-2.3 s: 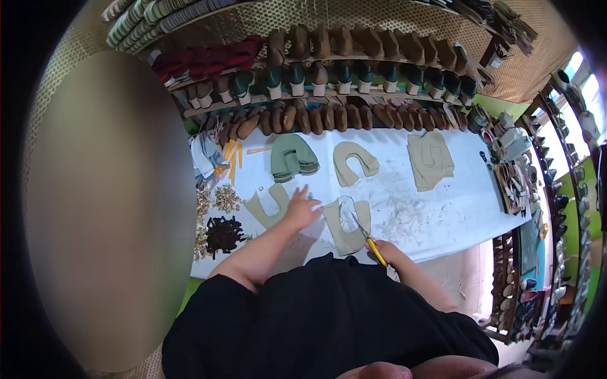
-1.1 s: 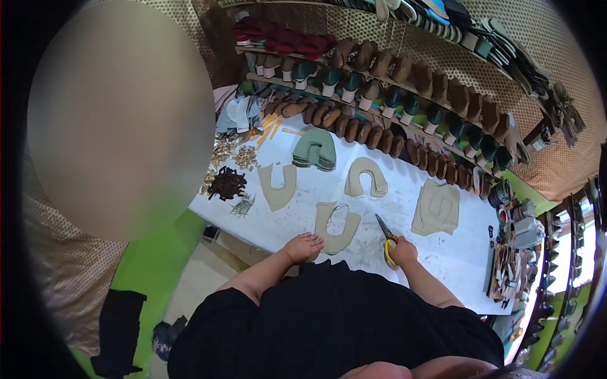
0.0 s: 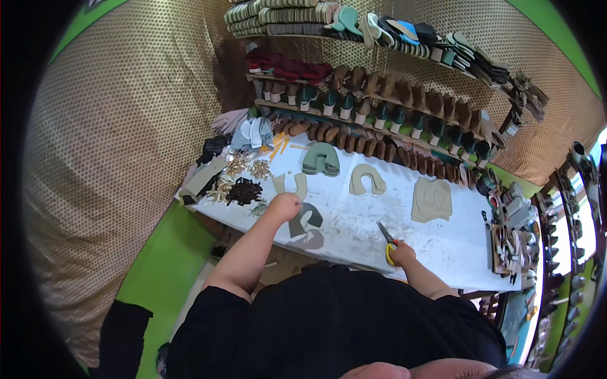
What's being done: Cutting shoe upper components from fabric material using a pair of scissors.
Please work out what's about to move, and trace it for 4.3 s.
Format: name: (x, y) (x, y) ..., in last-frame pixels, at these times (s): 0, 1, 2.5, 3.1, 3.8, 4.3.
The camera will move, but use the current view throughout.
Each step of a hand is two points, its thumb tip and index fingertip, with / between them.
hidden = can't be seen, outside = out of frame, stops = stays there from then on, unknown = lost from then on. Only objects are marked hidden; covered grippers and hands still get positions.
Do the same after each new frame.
scissors with yellow and red handles: (391, 244) (405, 247) (361, 244) (344, 237) stops
beige U-shaped fabric piece: (305, 220) (336, 225) stops
thin beige fabric offcut strip: (345, 192) (345, 192) hidden (330, 200) stops
left hand: (301, 208)/(296, 206) (343, 255)/(338, 236) (334, 215)/(331, 212) (334, 208)/(331, 205) (328, 229)/(325, 231) (328, 234)/(326, 236)
right hand: (389, 249)/(400, 246) (410, 254)/(415, 249) (360, 247)/(372, 250) (338, 238)/(351, 247) (341, 234)/(346, 251) (338, 232)/(348, 247)

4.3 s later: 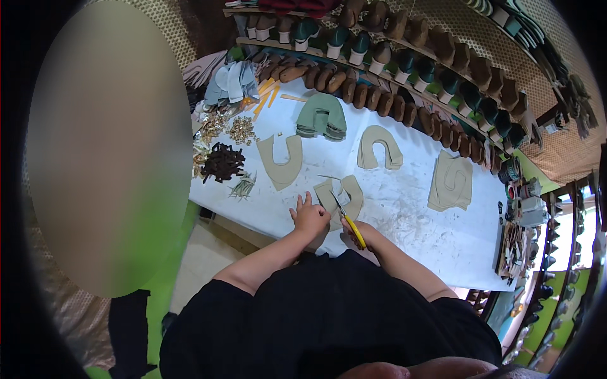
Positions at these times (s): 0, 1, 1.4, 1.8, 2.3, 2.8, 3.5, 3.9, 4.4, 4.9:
scissors with yellow and red handles: (347, 220) (346, 215) (346, 215) (345, 216) (346, 217) (349, 216) (345, 213) (346, 213) (347, 210) (345, 208)
left hand: (328, 216)/(325, 217) (320, 213)/(331, 193) (323, 214)/(333, 196) (323, 213)/(333, 197) (324, 213)/(334, 197) (323, 212)/(333, 197) (322, 211)/(332, 196) (323, 211)/(334, 201) stops
right hand: (341, 217)/(352, 235) (342, 213)/(350, 233) (343, 213)/(348, 233) (342, 214)/(348, 236) (342, 215)/(346, 238) (340, 217)/(349, 233) (340, 221)/(358, 224) (342, 223)/(360, 224) (344, 222)/(362, 219) (341, 219)/(360, 218)

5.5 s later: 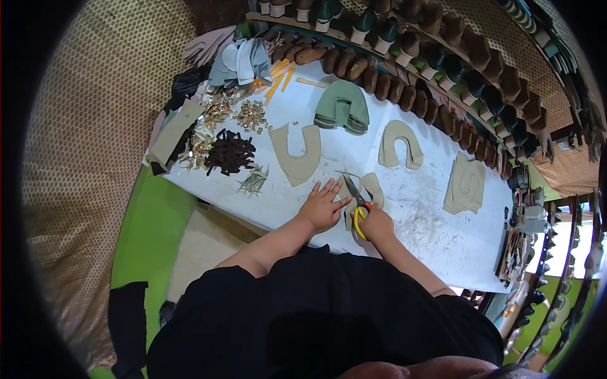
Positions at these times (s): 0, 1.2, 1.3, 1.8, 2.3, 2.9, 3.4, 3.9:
scissors with yellow and red handles: (360, 203) (360, 196) (360, 197) (358, 193) (400, 188) (430, 222) (427, 218) (427, 218)
beige U-shaped fabric piece: (354, 207) (353, 203) (353, 202) (352, 202) (363, 206) (355, 201) (341, 210) (321, 224)
right hand: (354, 213)/(373, 213) (356, 207)/(373, 205) (355, 207)/(373, 204) (352, 201)/(370, 203) (395, 188)/(397, 204) (426, 227)/(440, 217) (424, 227)/(436, 214) (424, 226)/(436, 214)

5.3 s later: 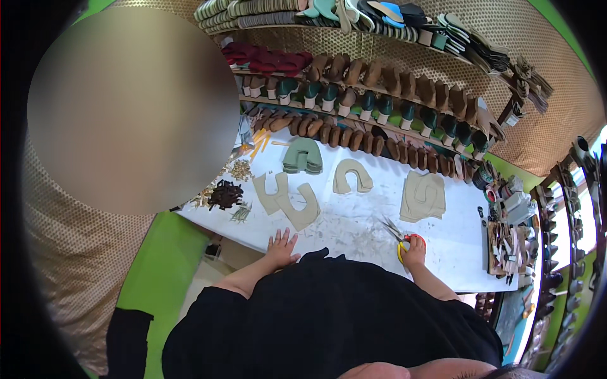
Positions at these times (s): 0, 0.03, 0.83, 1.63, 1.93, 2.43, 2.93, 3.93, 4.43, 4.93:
thin beige fabric offcut strip: hidden hidden hidden hidden hidden (297, 180) (245, 210) hidden hidden hidden
left hand: (298, 251)/(289, 232) (298, 254)/(291, 233) (314, 219)/(318, 208) (311, 214)/(311, 211) (312, 219)/(313, 213) (302, 183)/(300, 180) (251, 213)/(242, 204) (306, 236)/(300, 218) (301, 237)/(298, 222) (299, 268)/(302, 246)

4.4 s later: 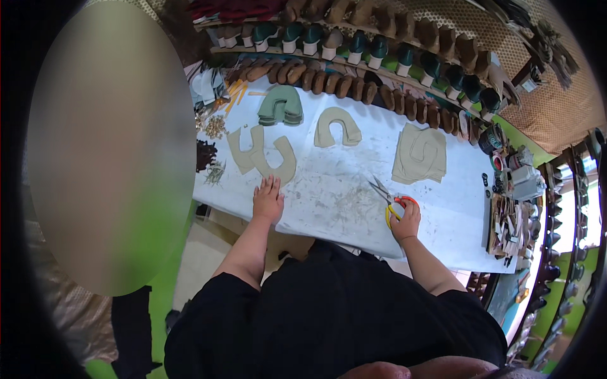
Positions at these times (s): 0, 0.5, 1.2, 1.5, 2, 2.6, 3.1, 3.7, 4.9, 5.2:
scissors with yellow and red handles: (393, 201) (392, 202) (392, 202) (392, 202) (392, 202) (392, 200) (391, 202) (386, 204) (302, 185) (304, 185)
left hand: (281, 196)/(278, 179) (279, 232)/(282, 207) (266, 221)/(276, 209) (266, 228)/(275, 211) (266, 238)/(273, 210) (259, 223)/(248, 202) (280, 192)/(277, 175) (283, 186)/(283, 178) stops
right hand: (394, 215)/(405, 201) (349, 255)/(352, 232) (317, 234)/(316, 224) (371, 259)/(369, 249) (357, 240)/(363, 217) (393, 216)/(401, 197) (395, 218)/(403, 199) (383, 220)/(398, 206) (301, 184)/(308, 197) (302, 185)/(310, 197)

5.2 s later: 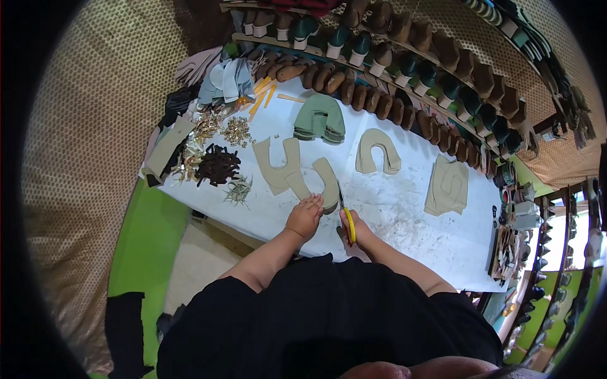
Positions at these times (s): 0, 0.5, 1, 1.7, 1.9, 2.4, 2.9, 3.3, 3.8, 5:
left hand: (321, 210)/(322, 199) (322, 210)/(322, 200) (331, 218)/(327, 197) (334, 208)/(334, 192) (332, 208)/(332, 192) (332, 207)/(333, 191) (332, 207)/(334, 193) (332, 208)/(335, 194) (331, 212)/(335, 198) (329, 220)/(335, 205)

